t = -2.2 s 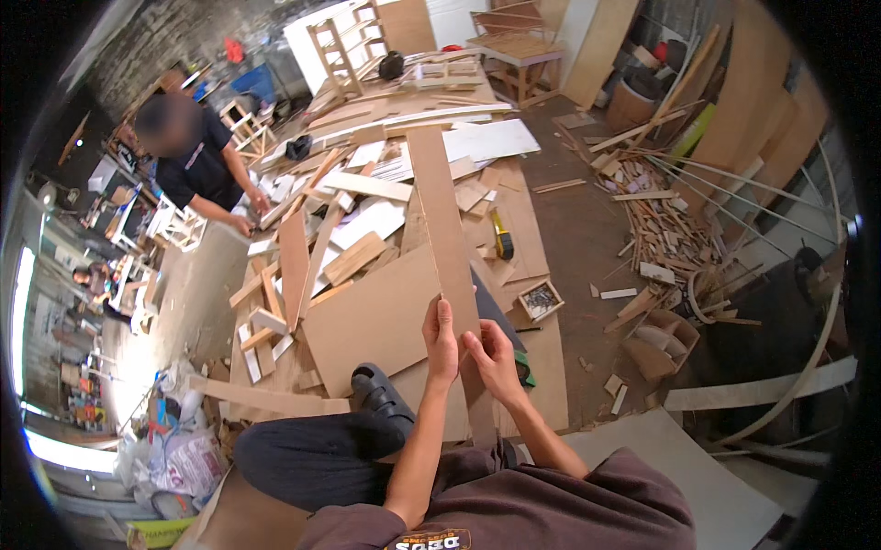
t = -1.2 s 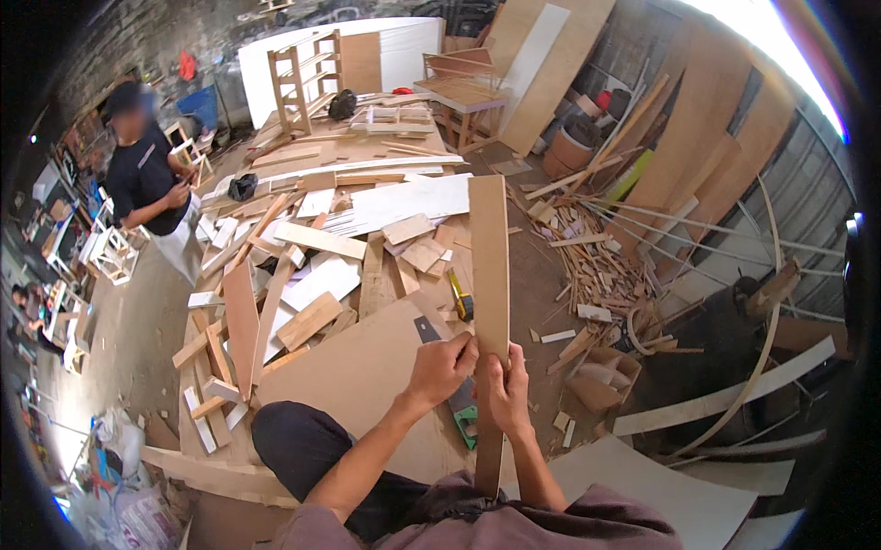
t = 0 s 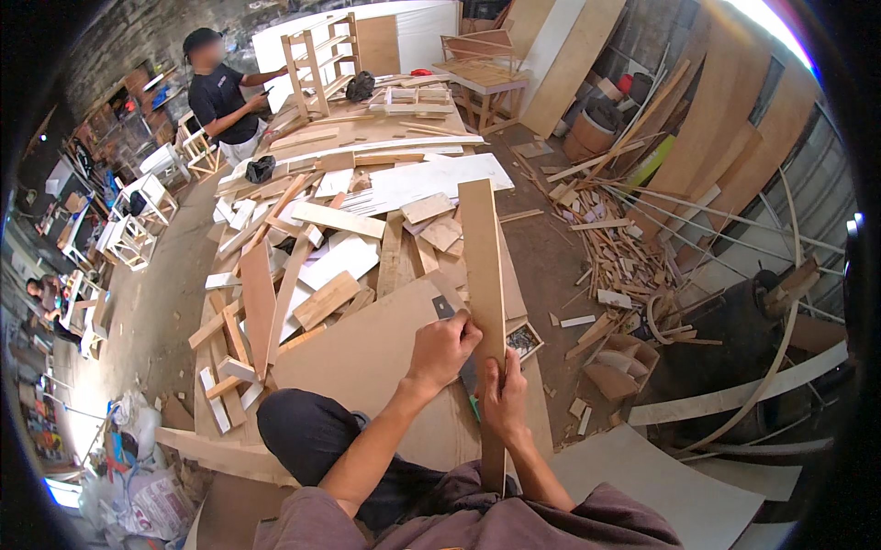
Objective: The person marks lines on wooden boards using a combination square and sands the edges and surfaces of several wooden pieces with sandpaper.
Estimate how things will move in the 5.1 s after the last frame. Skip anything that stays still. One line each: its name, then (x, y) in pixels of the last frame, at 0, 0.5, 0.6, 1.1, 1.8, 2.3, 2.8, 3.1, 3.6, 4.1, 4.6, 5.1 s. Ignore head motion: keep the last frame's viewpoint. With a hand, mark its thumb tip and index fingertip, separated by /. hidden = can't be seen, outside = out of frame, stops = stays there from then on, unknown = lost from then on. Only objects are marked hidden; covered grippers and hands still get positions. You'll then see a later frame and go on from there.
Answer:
long plywood strip: (489, 323) (484, 323) (482, 324) (493, 324) (490, 329) (487, 325) (497, 322) (494, 318) (495, 330) (449, 347) (436, 373) (383, 409)
left hand: (478, 326)/(469, 326) (476, 327)/(465, 330) (472, 326)/(461, 332) (476, 317)/(469, 324) (476, 327)/(471, 328) (474, 323)/(471, 328) (481, 326)/(481, 326) (476, 330)/(475, 328) (476, 345)/(482, 339) (445, 376)/(436, 358) (435, 400)/(434, 396) (289, 460)/(282, 456)
right hand: (492, 360)/(494, 350) (488, 360)/(491, 351) (487, 360)/(489, 351) (498, 360)/(497, 350) (496, 364)/(497, 351) (495, 363)/(496, 352) (504, 358)/(496, 350) (502, 360)/(496, 347) (506, 373)/(498, 361) (467, 372)/(458, 365) (457, 395)/(453, 388) (402, 420)/(400, 407)

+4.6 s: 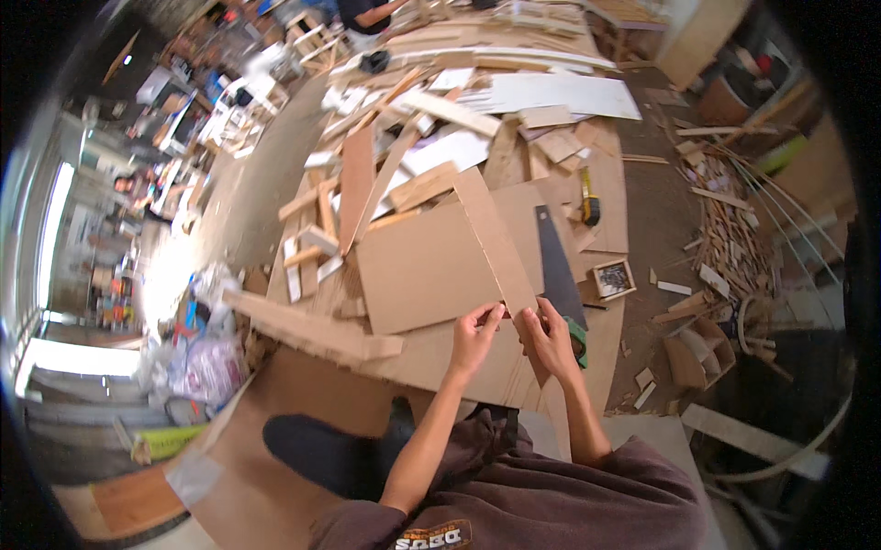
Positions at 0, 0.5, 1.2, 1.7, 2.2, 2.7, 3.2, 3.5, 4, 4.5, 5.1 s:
long plywood strip: (513, 282) (451, 307) (393, 274) (393, 274) (419, 287) (431, 297) (426, 296) (432, 250) (346, 245) (310, 244) (354, 265)
ladder-like wooden shelf frame: (310, 334) (310, 334) (277, 313) (322, 231) (518, 250) (527, 253) stops
left hand: (504, 311)/(505, 307) (341, 337)/(336, 332) (298, 309)/(300, 304) (319, 283)/(314, 261) (438, 330)/(428, 324) (455, 338)/(453, 340) (422, 322)/(428, 315) (415, 322)/(420, 306) (299, 287)/(315, 283) (291, 303)/(307, 277) (304, 336)/(294, 308)
right hand: (528, 313)/(527, 305) (465, 325)/(469, 311) (330, 322)/(334, 283) (401, 305)/(409, 258) (549, 310)/(574, 276) (563, 282)/(569, 260) (474, 332)/(478, 315) (414, 287)/(448, 261) (337, 272)/(342, 249) (308, 273)/(309, 257) (385, 263)/(368, 244)

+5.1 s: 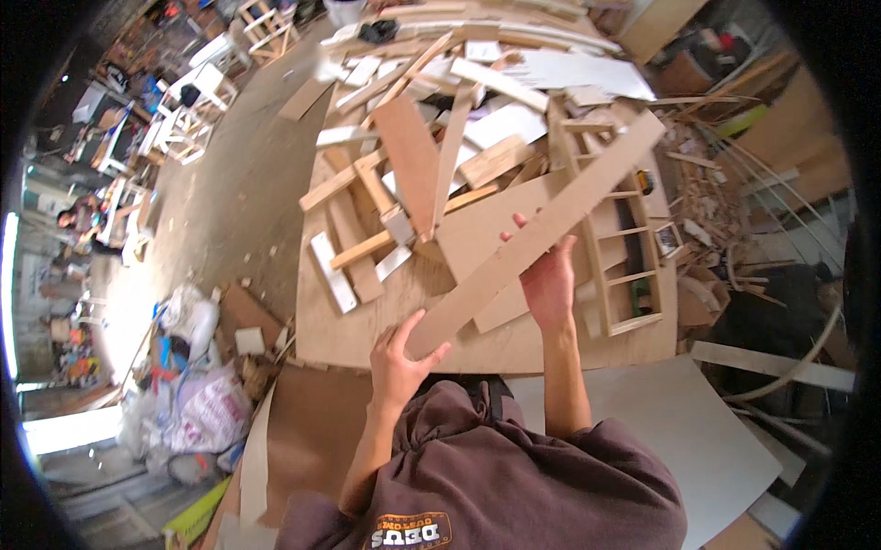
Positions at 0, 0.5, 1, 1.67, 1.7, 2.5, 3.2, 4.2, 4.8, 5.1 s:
long plywood strip: (530, 245) (484, 293) (449, 300) (420, 309) stops
left hand: (446, 347)/(420, 316) (394, 357)/(372, 327) (356, 333)/(358, 331) (314, 326)/(318, 317) (311, 325)/(316, 316) (304, 287)/(314, 281) (220, 236)/(228, 235) (304, 149)/(312, 152) (337, 105)/(343, 108) (341, 83)/(344, 81)
right hand: (573, 239)/(531, 219) (496, 296)/(487, 300) (446, 308)/(454, 296) (387, 348)/(390, 315) (386, 349)/(391, 314) (379, 345)/(401, 321) (267, 240)/(280, 229) (344, 203)/(373, 192) (348, 136)/(365, 127) (348, 105)/(364, 97)

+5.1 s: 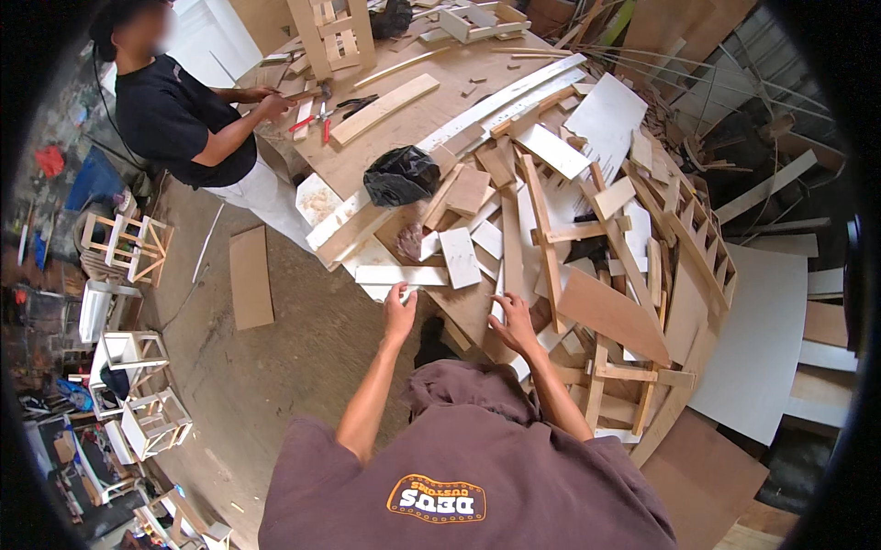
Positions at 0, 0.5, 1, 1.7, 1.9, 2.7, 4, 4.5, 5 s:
long plywood strip: (684, 382) (684, 382) (684, 382) (684, 382) (684, 382) (684, 382) (684, 382) (681, 389) (699, 406)
piece of brown sandpaper: (409, 241) (409, 241) (553, 356) (595, 523) (600, 519) (653, 515) (685, 442) (703, 392) (714, 386)
left hand: (415, 291)/(406, 282) (413, 249)/(410, 242) (532, 341)/(534, 334) (587, 506)/(583, 508) (594, 512)/(592, 510) (651, 512)/(646, 512) (671, 451)/(667, 433) (659, 405)/(652, 393) (686, 410)/(676, 394)
right hand: (489, 319)/(494, 296) (470, 324)/(478, 307) (557, 351)/(557, 342) (593, 527)/(591, 519) (598, 524)/(602, 516) (651, 516)/(654, 511) (685, 438)/(681, 432) (700, 390)/(698, 387) (711, 390)/(715, 385)

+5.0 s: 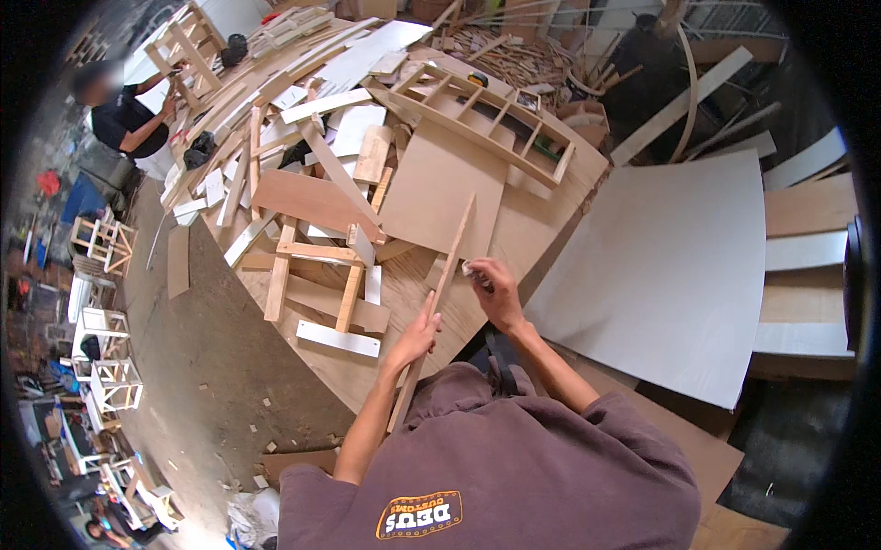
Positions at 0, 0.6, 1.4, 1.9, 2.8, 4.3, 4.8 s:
long plywood strip: (436, 300) (468, 298) (496, 258) (499, 258) (496, 268) (501, 268) (456, 258)
piece of brown sandpaper: (472, 271) (471, 247) (498, 249) (497, 221) (493, 227) (495, 228) (464, 231)
left hand: (441, 317)/(432, 297) (473, 313)/(459, 299) (498, 274)/(482, 268) (502, 270)/(487, 264) (499, 277)/(485, 267) (509, 281)/(493, 273) (440, 252)/(443, 247)
right hand: (475, 281)/(472, 269) (485, 263)/(471, 255) (512, 250)/(494, 247) (505, 224)/(495, 223) (501, 235)/(491, 238) (501, 233)/(493, 234) (474, 238)/(457, 226)

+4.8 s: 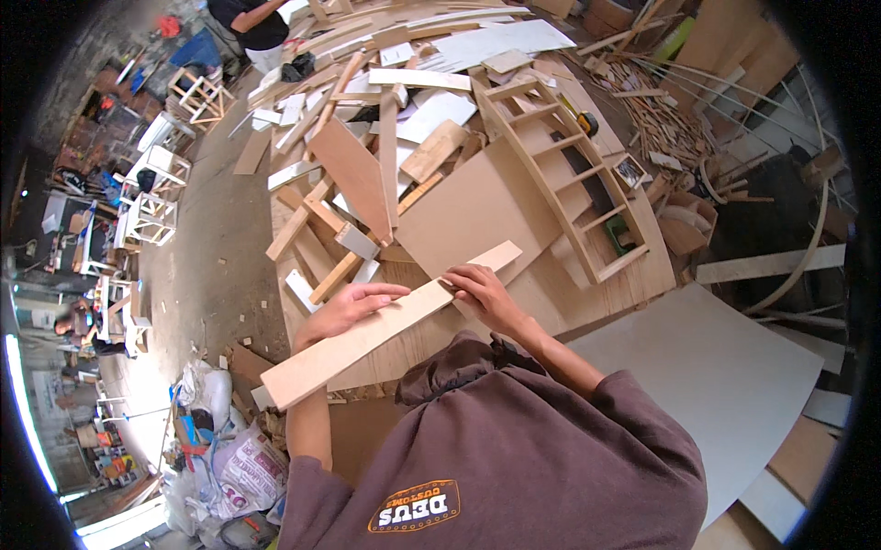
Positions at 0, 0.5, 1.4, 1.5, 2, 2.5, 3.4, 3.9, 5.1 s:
long plywood strip: (395, 318) (376, 220) (390, 217) (393, 217) (397, 208) (396, 215) (402, 225) (402, 221) (382, 217)
piece of brown sandpaper: (449, 285) (460, 241) (456, 234) (452, 232) (465, 236) (463, 252) (472, 264) (470, 265) (452, 266)
left hand: (391, 300)/(409, 293) (304, 270)/(270, 240) (375, 180)/(316, 180) (378, 178)/(316, 177) (389, 172)/(333, 167) (396, 178)/(341, 178) (407, 188)/(350, 182) (406, 195)/(351, 182) (386, 188)/(342, 180)
right hand: (454, 297)/(446, 275) (453, 246)/(450, 231) (457, 250)/(452, 239) (457, 243)/(456, 237) (461, 236)/(460, 221) (465, 252)/(460, 234) (471, 249)/(466, 243) (471, 255)/(464, 252) (441, 259)/(445, 263)

